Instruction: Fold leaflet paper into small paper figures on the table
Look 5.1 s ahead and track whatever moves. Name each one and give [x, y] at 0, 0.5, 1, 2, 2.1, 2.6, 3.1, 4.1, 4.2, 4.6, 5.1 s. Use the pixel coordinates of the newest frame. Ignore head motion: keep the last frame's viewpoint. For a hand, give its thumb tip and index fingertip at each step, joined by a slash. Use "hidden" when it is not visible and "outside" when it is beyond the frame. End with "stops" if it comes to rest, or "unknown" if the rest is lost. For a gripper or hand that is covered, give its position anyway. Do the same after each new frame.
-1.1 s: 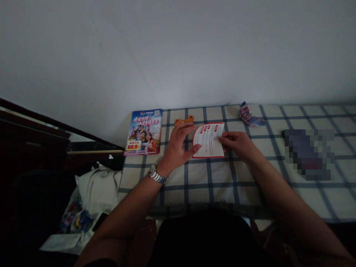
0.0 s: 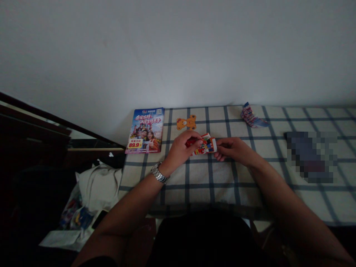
red and white paper leaflet: [204, 145] [203, 145] [205, 151] [203, 150] [203, 150] [203, 151] [203, 151] [207, 155] [205, 157] [205, 152] [208, 160]
left hand: [203, 142]/[201, 140] [200, 141]/[199, 138] [207, 145]/[206, 141] [204, 144]/[206, 140] [204, 144]/[206, 140] [204, 145]/[206, 140] [205, 145]/[207, 141] [208, 148]/[207, 144] [208, 148]/[207, 146] [206, 145]/[203, 146] [208, 146]/[206, 147]
right hand: [214, 149]/[212, 151] [216, 140]/[212, 146] [211, 139]/[211, 142] [214, 138]/[213, 140] [214, 138]/[214, 141] [213, 139]/[213, 141] [213, 138]/[213, 141] [213, 141]/[212, 143] [212, 143]/[211, 145] [212, 142]/[211, 143] [210, 147]/[210, 147]

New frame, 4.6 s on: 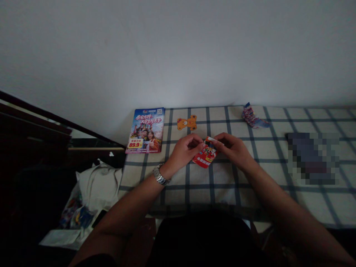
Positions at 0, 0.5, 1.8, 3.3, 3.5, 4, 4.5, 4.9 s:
red and white paper leaflet: [206, 153] [209, 160] [206, 151] stops
left hand: [207, 146]/[203, 146] [209, 146]/[207, 147] [202, 140]/[200, 142] stops
right hand: [213, 142]/[212, 144] [210, 147]/[211, 148] [217, 140]/[212, 141] [217, 141]/[215, 138] stops

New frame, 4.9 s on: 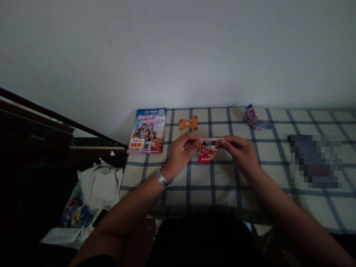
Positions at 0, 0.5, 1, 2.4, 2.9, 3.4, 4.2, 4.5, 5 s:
red and white paper leaflet: [208, 151] [208, 152] [208, 153] [208, 150] [209, 153] [210, 152] [210, 151] [209, 160] [209, 164]
left hand: [202, 141]/[201, 142] [202, 142]/[201, 143] [203, 141]/[201, 143] [201, 138]/[199, 139] [201, 139]/[199, 141] [204, 141]/[201, 140] [202, 140]/[198, 142] [209, 148]/[208, 146] [209, 149]/[207, 152]
right hand: [219, 142]/[217, 139] [219, 144]/[215, 140] [219, 143]/[216, 144] [217, 143]/[213, 141] [216, 144]/[213, 146] [217, 143]/[213, 144] [215, 145]/[211, 146] [213, 152]/[210, 158] [210, 153]/[211, 161]

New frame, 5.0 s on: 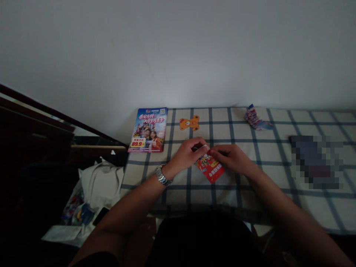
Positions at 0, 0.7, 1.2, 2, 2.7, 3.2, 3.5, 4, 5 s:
red and white paper leaflet: [210, 164] [210, 163] [209, 160] [206, 155] [207, 152] [210, 154] [211, 156] [211, 155] [209, 149]
left hand: [210, 148]/[207, 152] [211, 149]/[209, 152] [208, 145]/[207, 148] [206, 141]/[204, 143] [205, 140]/[202, 142] [209, 145]/[206, 146] [209, 149]/[209, 151] [209, 145]/[205, 149] [200, 138]/[199, 141]
right hand: [210, 153]/[211, 161] [211, 153]/[213, 161] [211, 152]/[215, 161] [214, 153]/[214, 161] [218, 150]/[216, 158] [214, 148]/[213, 149] [212, 151]/[211, 153] [216, 147]/[214, 150] [218, 142]/[216, 145]

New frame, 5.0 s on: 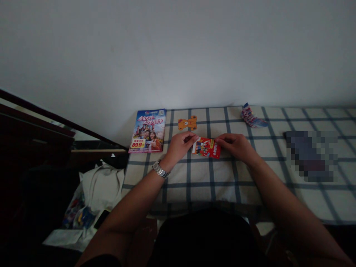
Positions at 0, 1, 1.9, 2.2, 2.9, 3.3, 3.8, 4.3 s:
red and white paper leaflet: [207, 148] [207, 145] [211, 142] [208, 139] stops
left hand: [198, 137]/[198, 140] [203, 151]/[209, 145] [204, 153]/[209, 145] [198, 149]/[206, 143] [201, 147]/[204, 138] [200, 148]/[205, 139] [207, 154]/[211, 147] [204, 149]/[211, 142]
right hand: [216, 140]/[214, 143] [211, 144]/[206, 139] [223, 142]/[216, 135] [215, 152]/[209, 145] [213, 158]/[206, 152] [220, 160]/[211, 153] [219, 160]/[211, 152] [220, 158]/[214, 151]

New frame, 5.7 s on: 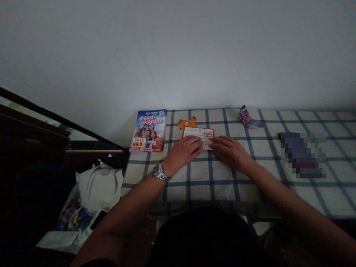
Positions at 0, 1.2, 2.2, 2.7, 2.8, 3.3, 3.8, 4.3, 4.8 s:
red and white paper leaflet: [198, 138] [206, 141] stops
left hand: [202, 150]/[203, 145] [208, 161]/[210, 155] [207, 161]/[212, 152] [207, 161]/[211, 152] [207, 161]/[212, 152] [207, 162]/[211, 152] [206, 162]/[211, 152] [204, 160]/[207, 153] [206, 162]/[210, 154]
right hand: [215, 153]/[209, 147] [214, 141]/[214, 140] [211, 140]/[213, 139] [210, 139]/[213, 139] [211, 139]/[213, 139] [213, 151]/[208, 145] [214, 154]/[207, 146] stops

